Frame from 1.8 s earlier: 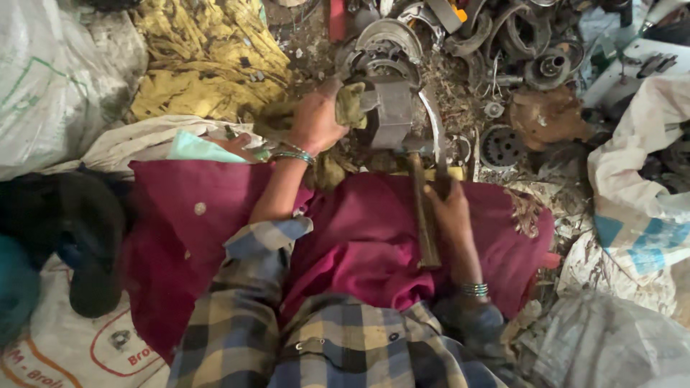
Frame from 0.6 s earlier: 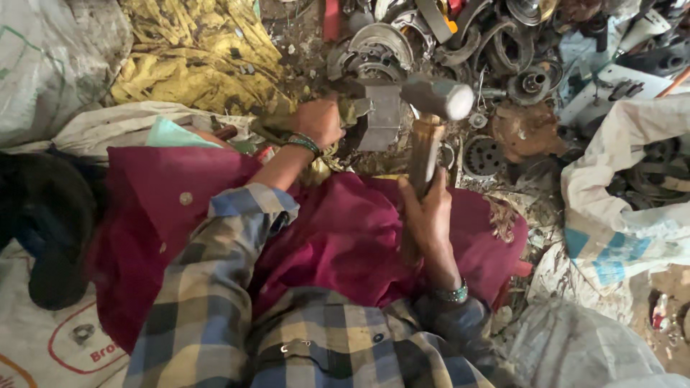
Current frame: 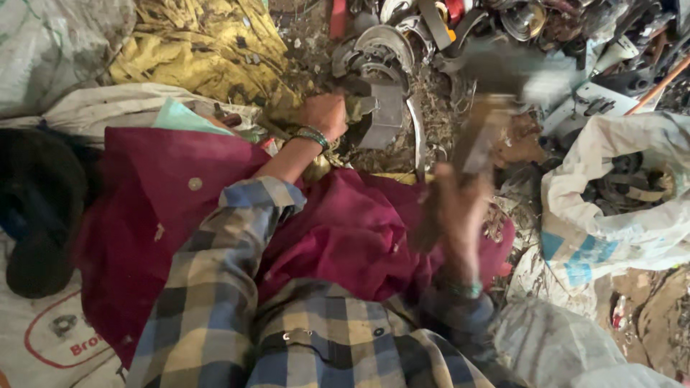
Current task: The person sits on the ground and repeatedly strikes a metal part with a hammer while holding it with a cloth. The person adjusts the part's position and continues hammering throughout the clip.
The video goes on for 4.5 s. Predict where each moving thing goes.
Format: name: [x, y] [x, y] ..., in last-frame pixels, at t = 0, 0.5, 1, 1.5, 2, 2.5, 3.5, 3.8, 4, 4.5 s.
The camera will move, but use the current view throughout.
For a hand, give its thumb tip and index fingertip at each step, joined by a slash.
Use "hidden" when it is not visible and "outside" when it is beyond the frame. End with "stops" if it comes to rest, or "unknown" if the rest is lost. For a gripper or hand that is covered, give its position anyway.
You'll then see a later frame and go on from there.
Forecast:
wooden-handled hammer: [480, 135] [413, 161] [620, 175] [415, 209] stops
olive green cloth: [349, 110] [343, 123] [346, 111] [338, 116] [337, 114] [337, 110] [348, 178] [351, 152] [318, 88] outside
curved ribbed metal brake shoe: [365, 105] [362, 103] [359, 101] [361, 85] [374, 90] [372, 55] [461, 127] [515, 136] hidden hidden
left hand: [337, 122]/[335, 113] [337, 114]/[336, 111] [334, 124]/[325, 110] [349, 119]/[331, 90] [324, 116]/[319, 104] [341, 123]/[324, 95] [344, 171]/[363, 163] [334, 143]/[354, 124] [307, 68]/[292, 26] outside
right hand: [445, 170]/[463, 154] [405, 172]/[421, 160] [551, 179]/[578, 164] [402, 199]/[407, 198] [403, 109]/[407, 96] [369, 53]/[383, 14] [478, 154]/[471, 148] [533, 164]/[523, 163] [573, 171]/[566, 166] [497, 121]/[500, 116]

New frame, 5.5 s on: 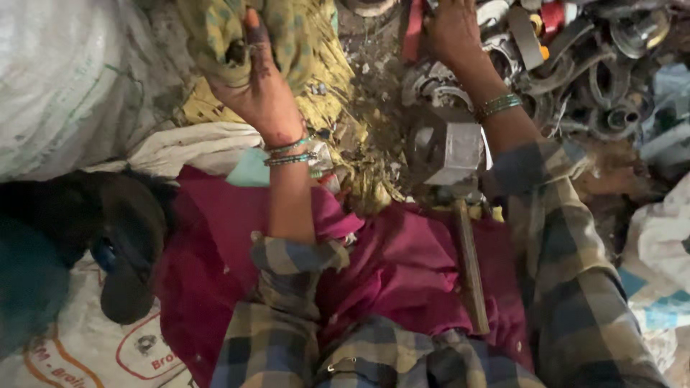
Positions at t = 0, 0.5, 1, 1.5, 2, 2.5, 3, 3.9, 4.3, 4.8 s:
wooden-handled hammer: [468, 253] [468, 253] [468, 253] [468, 253] hidden hidden hidden [464, 249] [473, 238] [471, 203]
olive green cloth: [253, 38] [210, 52] [172, 76] [219, 67] [318, 54] [447, 142] [401, 154] [409, 145] stops
curved metal part with dark lining: hidden hidden hidden hidden [403, 69] [466, 148] [436, 132] [422, 122] [421, 115] [419, 114]
left hand: [257, 37]/[208, 27] [169, 93]/[189, 28] [177, 78]/[140, 79] [223, 46]/[187, 45] [329, 57]/[300, 26] [426, 184]/[437, 82] [411, 164]/[398, 133] [408, 156]/[412, 121] [404, 154]/[413, 125] [403, 133]/[401, 134]

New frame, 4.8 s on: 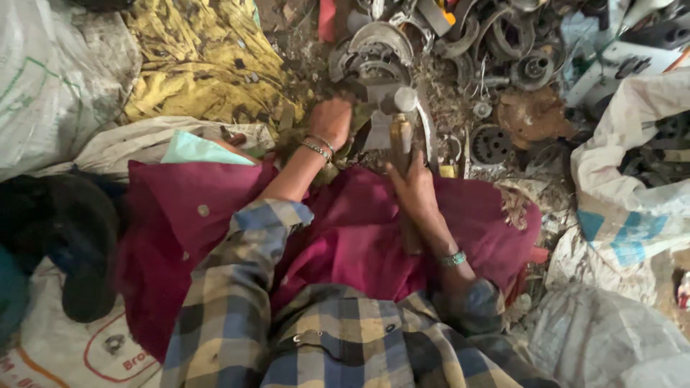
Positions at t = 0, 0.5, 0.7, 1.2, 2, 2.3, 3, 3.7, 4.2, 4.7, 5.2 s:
wooden-handled hammer: [402, 151] [525, 126] [397, 149] [508, 134] [400, 145] [579, 134] [589, 125] [549, 124] [418, 143] [389, 150] [559, 134]
curved metal part with dark lining: [356, 95] [363, 132] stops
left hand: [346, 114]/[343, 115] [350, 124]/[351, 106] [355, 102]/[349, 108] [349, 121]/[353, 111] [351, 113]/[351, 112] [349, 123]/[351, 115] [346, 124]/[348, 114] [345, 129]/[347, 122] [349, 121]/[347, 116] stops
right hand: [389, 164]/[410, 148] [475, 158]/[527, 126] [394, 158]/[414, 140] [425, 132]/[450, 118] [404, 157]/[421, 145] [554, 152]/[599, 137] [600, 139]/[607, 110] [553, 164]/[523, 151] [430, 153]/[442, 147] [417, 155]/[432, 152] [515, 127]/[556, 115]

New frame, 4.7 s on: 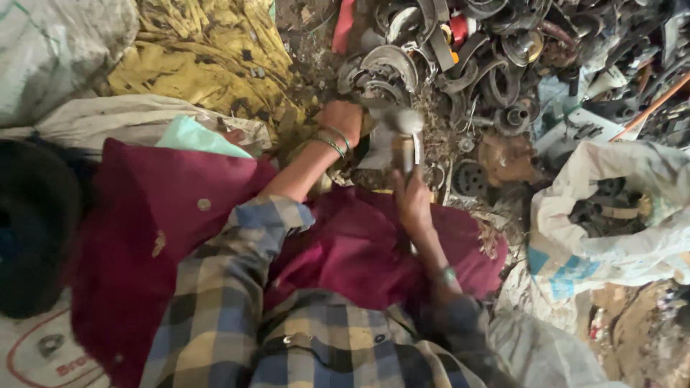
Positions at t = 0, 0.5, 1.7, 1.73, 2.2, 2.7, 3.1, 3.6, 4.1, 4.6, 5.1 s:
wooden-handled hammer: [405, 167] [599, 190] [603, 180] [612, 181] [479, 142] [410, 159] [607, 194] [526, 155] [430, 161] [496, 167] [454, 167]
right hand: [414, 173]/[427, 172] [525, 168]/[564, 164] [588, 176]/[602, 174] [626, 183]/[655, 188] [461, 164]/[470, 155] [413, 176]/[420, 172] [557, 188]/[602, 183] [504, 170]/[503, 157] [406, 166]/[416, 163] [452, 185]/[455, 188] [448, 191]/[451, 182]

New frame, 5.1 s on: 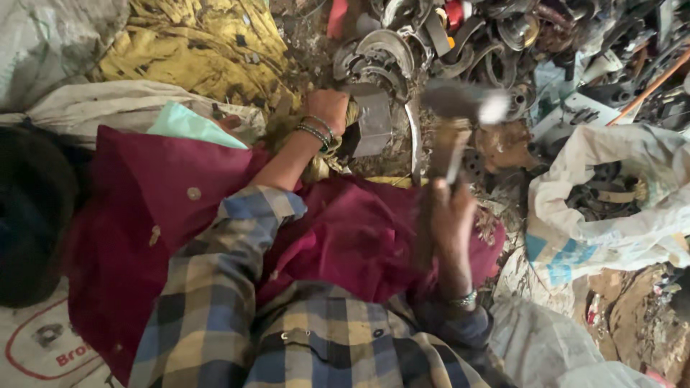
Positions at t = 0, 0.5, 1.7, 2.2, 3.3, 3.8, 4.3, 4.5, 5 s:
wooden-handled hammer: [447, 156] [411, 163] [463, 146] [398, 205] stops
olive green cloth: [349, 114] [349, 124] [349, 113] [322, 109] [336, 101] [342, 101] [315, 107] [308, 114] [337, 127]
curved metal part with dark lining: [350, 135] [350, 145] [350, 136] [339, 120] [362, 94] [372, 95] [340, 105] [334, 113] [363, 122]
left hand: [335, 118]/[336, 113] [333, 112]/[332, 111] [331, 120]/[338, 108] [311, 112]/[317, 94] [334, 110]/[343, 80] [334, 106]/[352, 79] [325, 121]/[330, 81] [316, 128]/[325, 88] [347, 136]/[352, 96]
right hand: [441, 181]/[444, 172] [404, 167]/[411, 168] [457, 167]/[447, 162] [403, 177]/[408, 174] [376, 96]/[366, 99] [378, 96]/[369, 100] [577, 176]/[559, 168] [533, 205]/[525, 196] [395, 189]/[382, 198]

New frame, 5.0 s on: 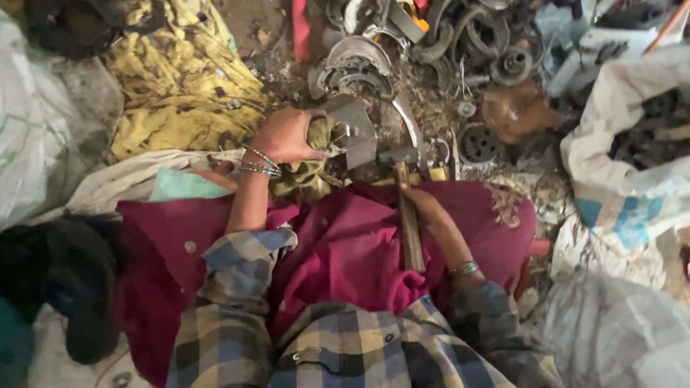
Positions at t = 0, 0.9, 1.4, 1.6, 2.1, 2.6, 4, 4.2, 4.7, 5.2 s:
wooden-handled hammer: [408, 205] [427, 180] [463, 181] [380, 182] [404, 216] [390, 242] stops
olive green cloth: [315, 151] [333, 142] [331, 144] [329, 142] [317, 139] [320, 156] [371, 162] [384, 193] [368, 198] [363, 197]
curved metal part with dark lining: [339, 138] [352, 129] [351, 134] [349, 130] [343, 119] [347, 123] hidden [318, 171] hidden hidden
left hand: [326, 156]/[321, 116] [339, 154]/[326, 126] [338, 153]/[333, 115] [335, 154]/[332, 119] [331, 145]/[315, 121] [343, 155]/[341, 114] [381, 194]/[379, 157] [319, 190]/[326, 161] [213, 169]/[188, 155] [193, 160]/[188, 152]
right hand: [406, 185]/[397, 198] [399, 193]/[431, 164] [414, 194]/[447, 166] [374, 197]/[397, 177] [393, 203]/[394, 204] [369, 158]/[381, 127] [370, 184]/[384, 155] [391, 183]/[389, 168] [378, 195]/[379, 175] [375, 198]/[378, 179]

